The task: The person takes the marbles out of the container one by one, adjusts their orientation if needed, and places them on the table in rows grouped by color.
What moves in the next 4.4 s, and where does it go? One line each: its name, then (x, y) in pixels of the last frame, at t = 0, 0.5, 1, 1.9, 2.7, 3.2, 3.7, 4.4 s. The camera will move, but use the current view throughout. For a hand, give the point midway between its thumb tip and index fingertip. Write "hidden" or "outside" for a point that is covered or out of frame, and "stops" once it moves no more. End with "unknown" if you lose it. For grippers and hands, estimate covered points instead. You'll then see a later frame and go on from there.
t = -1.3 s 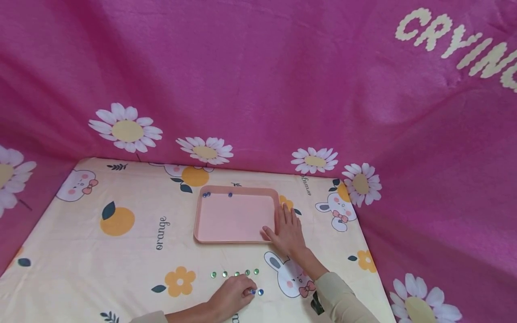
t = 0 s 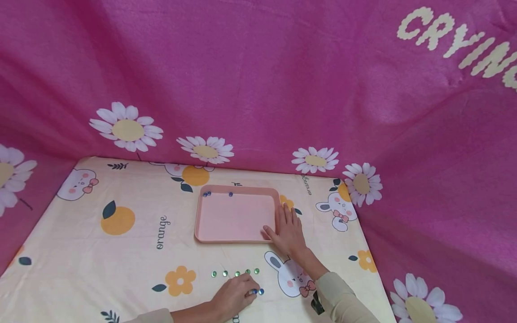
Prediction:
blue glass marble: (231, 194) (231, 194) (231, 194) (231, 194) (231, 194) (229, 194) (239, 205) (249, 274)
left hand: (263, 287) (263, 285) (256, 233) (235, 192) (236, 191) (235, 191) (245, 202) (256, 270)

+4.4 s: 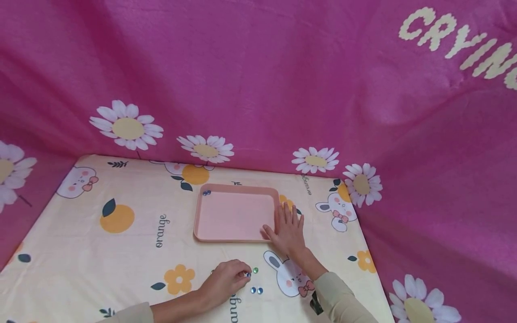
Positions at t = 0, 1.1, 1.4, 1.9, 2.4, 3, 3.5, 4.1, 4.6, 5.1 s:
blue glass marble: (248, 274) (243, 289) stops
left hand: (255, 270) (251, 287) (251, 287) (251, 286) (251, 286) (246, 254) (224, 214) (215, 212) stops

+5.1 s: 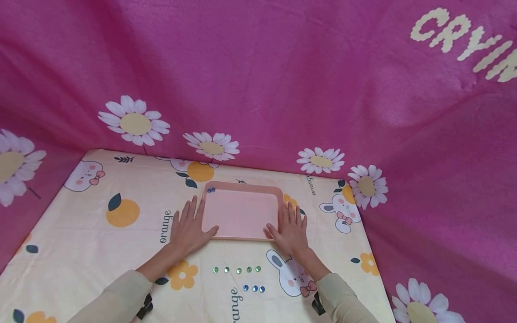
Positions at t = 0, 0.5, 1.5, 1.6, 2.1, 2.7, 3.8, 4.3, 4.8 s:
right hand: (277, 212) (277, 212) (241, 197) (238, 195) (226, 190) (222, 188) (220, 187) (222, 189) (224, 188)

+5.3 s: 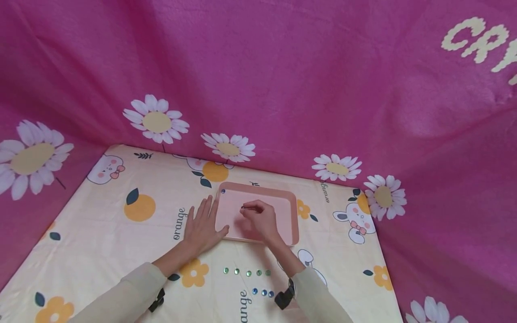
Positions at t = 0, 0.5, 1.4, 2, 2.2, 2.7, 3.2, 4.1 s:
blue glass marble: (242, 208) (246, 257) (239, 289) stops
right hand: (246, 206) (250, 253) (243, 285) (242, 285) (241, 284) (239, 284) (248, 237) (233, 194)

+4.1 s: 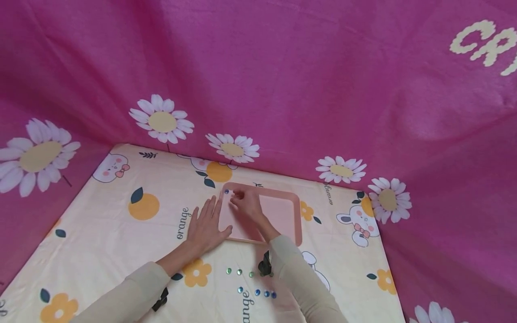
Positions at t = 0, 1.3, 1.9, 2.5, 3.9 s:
blue glass marble: (227, 191) (226, 192) (232, 193) (241, 212) (230, 286)
right hand: (237, 194) (229, 190) (236, 191) (245, 211) (235, 281)

